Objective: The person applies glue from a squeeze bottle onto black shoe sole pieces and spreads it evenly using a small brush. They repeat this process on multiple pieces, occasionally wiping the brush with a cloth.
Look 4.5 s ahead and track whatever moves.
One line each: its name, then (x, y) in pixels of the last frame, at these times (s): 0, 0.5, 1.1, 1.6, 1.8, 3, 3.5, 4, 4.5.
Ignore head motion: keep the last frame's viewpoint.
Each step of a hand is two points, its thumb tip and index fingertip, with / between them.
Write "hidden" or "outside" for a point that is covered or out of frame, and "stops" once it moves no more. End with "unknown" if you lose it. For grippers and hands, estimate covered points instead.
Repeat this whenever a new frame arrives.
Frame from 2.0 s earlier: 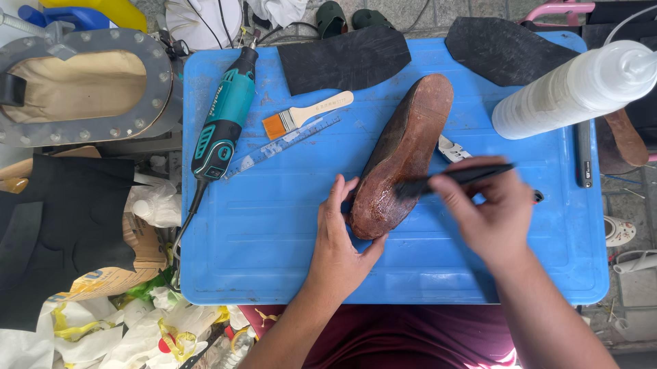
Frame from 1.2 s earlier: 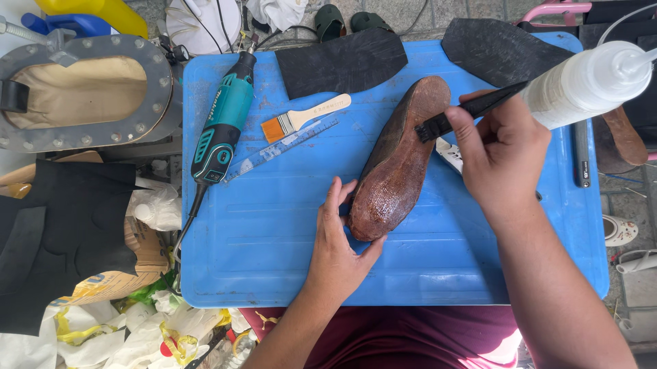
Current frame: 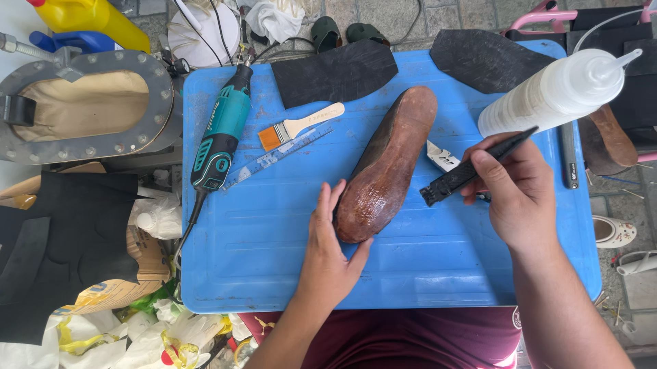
brown shoe: (389, 165) (368, 180) (368, 176) (369, 174) (370, 174) (423, 273) (575, 278) outside (637, 106)
small black brush: (477, 166) (454, 191) (366, 208) (400, 199) (397, 203) (590, 260) outside outside outside
left hand: (370, 239)/(322, 184) (344, 256)/(285, 181) (335, 246)/(286, 180) (336, 246)/(286, 180) (336, 246)/(285, 181) (390, 343)/(351, 213) (552, 301)/(586, 186) (486, 262)/(501, 198) (463, 254)/(476, 219)
right hand: (486, 162)/(484, 157) (432, 178)/(437, 135) (362, 218)/(363, 227) (389, 204)/(389, 186) (386, 209)/(384, 194) (545, 276)/(540, 219) (645, 324)/(653, 275) outside (642, 144)/outside

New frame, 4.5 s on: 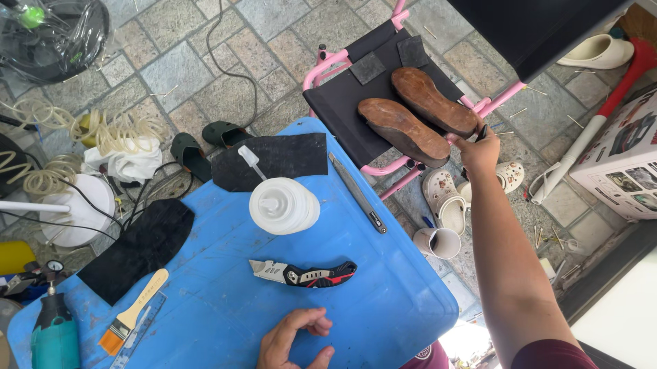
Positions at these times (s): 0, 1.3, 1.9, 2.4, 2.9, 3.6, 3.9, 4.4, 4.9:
brown shoe: (435, 101) hidden hidden hidden hidden (420, 100) stops
small black brush: (479, 136) outside outside outside (208, 305) (226, 278) (215, 314) (215, 316) (220, 325)
left hand: (329, 347)/(319, 311) outside outside outside outside outside (167, 341)/(193, 338) (168, 352)/(184, 327) (194, 332)/(187, 341)
right hand: (448, 137)/(468, 112) outside outside outside (213, 299)/(211, 304) (237, 274)/(230, 275) (226, 300)/(221, 306) (220, 317)/(216, 317) (226, 329)/(227, 320)

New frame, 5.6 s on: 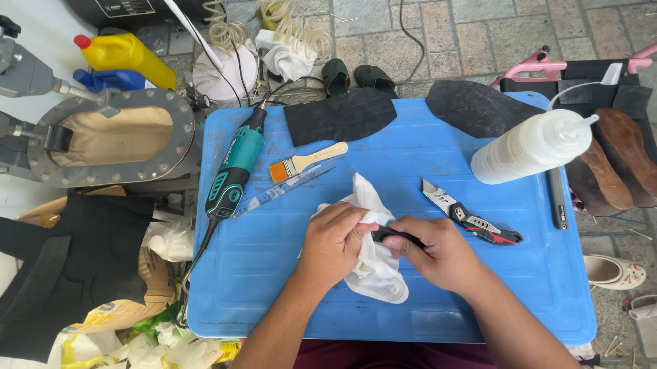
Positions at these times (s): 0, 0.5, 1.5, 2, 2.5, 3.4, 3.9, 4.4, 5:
small black brush: (398, 236) (402, 223) (385, 235) (393, 258) (425, 228) (505, 238) (460, 239) (432, 224) (485, 244)
white cloth with yellow stains: (370, 246) (375, 241) (373, 254) (366, 263) (82, 352) (164, 322) stops
black sole piece: (340, 117) (340, 117) (340, 117) (340, 117) (340, 117) (362, 96) (379, 193) (375, 236) (375, 233)
left hand: (373, 221)/(369, 214) (363, 220)/(369, 213) (356, 221)/(357, 217) (354, 251)/(364, 242) (74, 329)/(27, 338) (364, 108)/(345, 73) (355, 186)/(344, 165) (402, 262)/(372, 201) (390, 261)/(366, 198)
right hand: (390, 244)/(388, 242) (392, 230)/(391, 224) (399, 227)/(392, 233) (375, 265)/(372, 258) (403, 234)/(418, 236) (493, 243)/(509, 230) (431, 233)/(435, 230) (408, 241)/(414, 208) (473, 213)/(468, 237)

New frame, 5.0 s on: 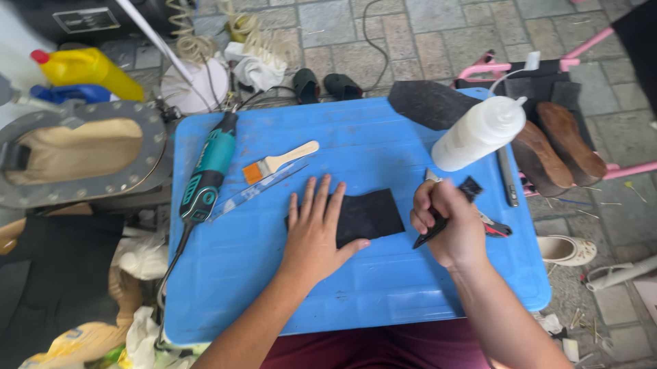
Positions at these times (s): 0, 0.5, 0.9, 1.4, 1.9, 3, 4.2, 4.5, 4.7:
small black brush: (447, 213) (429, 186) (456, 173) (442, 216) (443, 154) (427, 149) (412, 154) (419, 156) (423, 161)
white squeeze glue bottle: (478, 134) (478, 134) (475, 120) (461, 149) (424, 123) (394, 109) (378, 120) (386, 124) (390, 130)
left hand: (366, 244)/(338, 186) (362, 239)/(353, 186) (338, 248)/(342, 186) (364, 236)/(303, 185) (344, 189)/(332, 152) (356, 211)/(331, 188) (336, 204)/(330, 188) (327, 196)/(330, 188) (327, 196)/(329, 187)
right hand: (433, 186)/(432, 210) (493, 154)/(424, 135) (490, 132)/(450, 124) (506, 162)/(448, 137) (414, 152)/(418, 126) (392, 151)/(403, 121) (376, 153)/(388, 126) (383, 155)/(395, 128) (387, 160)/(399, 133)

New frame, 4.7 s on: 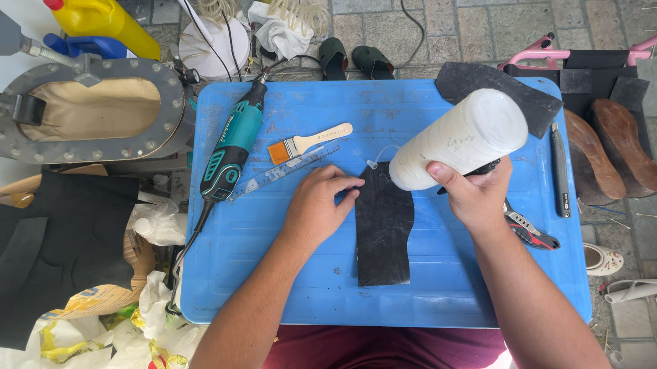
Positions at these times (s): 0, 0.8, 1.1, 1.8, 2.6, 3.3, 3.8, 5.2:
small black brush: (475, 171) (483, 213) (476, 228) (479, 256) (457, 270) (462, 249) (463, 185) (420, 175)
black sole piece: (384, 224) (384, 224) (384, 224) (384, 224) (384, 224) (384, 224) (385, 227) (367, 244)
white squeeze glue bottle: (459, 140) (468, 181) (463, 197) (462, 227) (479, 227) (484, 202) (477, 135) (490, 108)
left hand: (357, 193)/(361, 184) (354, 194)/(361, 184) (353, 195)/(360, 184) (354, 197)/(362, 186) (359, 198)/(361, 187) (364, 207)/(364, 191) (368, 206)/(356, 188) (348, 212)/(343, 192)
right hand: (434, 166)/(451, 135) (444, 204)/(462, 174) (440, 218)/(462, 181) (438, 251)/(467, 196) (495, 236)/(467, 216) (507, 212)/(478, 191) (489, 137)/(465, 127) (422, 167)/(424, 168)

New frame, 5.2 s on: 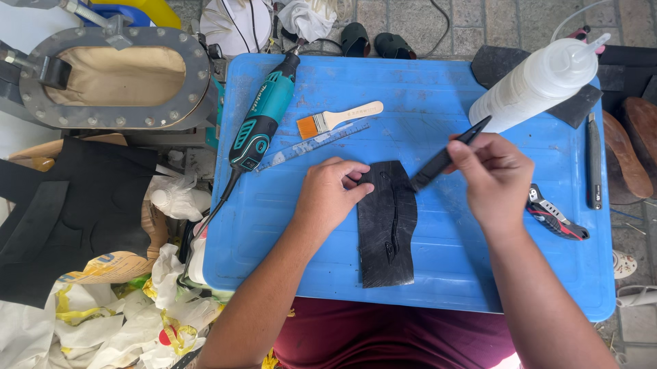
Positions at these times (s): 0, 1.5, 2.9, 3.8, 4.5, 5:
small black brush: (451, 154) (422, 158) (446, 188) (453, 200) (464, 207) (503, 194)
black sole piece: (387, 223) (401, 230) (402, 224) (402, 222) (403, 225) (396, 223)
left hand: (371, 189)/(368, 169) (366, 204)/(352, 200) (367, 225)/(370, 164) (376, 254)/(357, 180) (386, 263)/(352, 201) (390, 265)/(337, 216)
right hand: (454, 146)/(455, 147) (423, 153)/(437, 156) (445, 191)/(454, 189) (461, 197)/(473, 196) (476, 204)/(487, 204) (492, 191)/(503, 193)

